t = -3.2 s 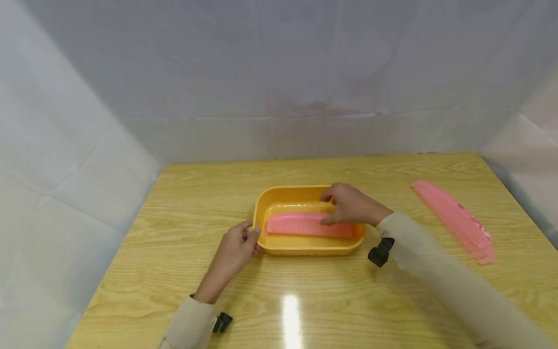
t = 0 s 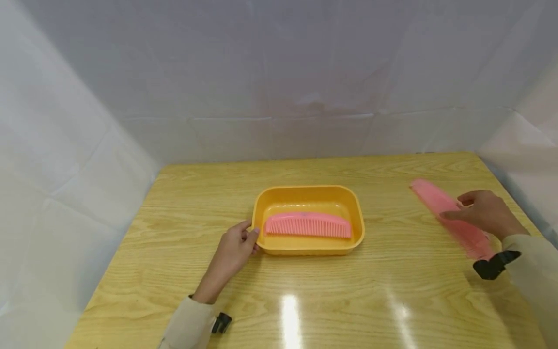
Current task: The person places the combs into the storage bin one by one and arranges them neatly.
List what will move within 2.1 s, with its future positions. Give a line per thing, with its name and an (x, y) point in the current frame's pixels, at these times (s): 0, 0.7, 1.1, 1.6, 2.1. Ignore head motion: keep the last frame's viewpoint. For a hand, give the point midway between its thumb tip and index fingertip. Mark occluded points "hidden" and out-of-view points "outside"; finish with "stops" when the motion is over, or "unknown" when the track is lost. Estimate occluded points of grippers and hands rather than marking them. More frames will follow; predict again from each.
pink comb with dark print: hidden (450, 212) (450, 213) (447, 210) (436, 201)

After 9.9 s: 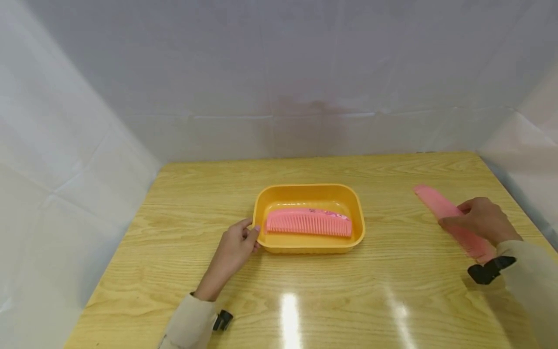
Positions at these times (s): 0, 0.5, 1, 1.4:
pink plastic comb: (454, 220) (451, 217) (434, 208) (414, 201)
right hand: (435, 217) (428, 211) (410, 203) (393, 194)

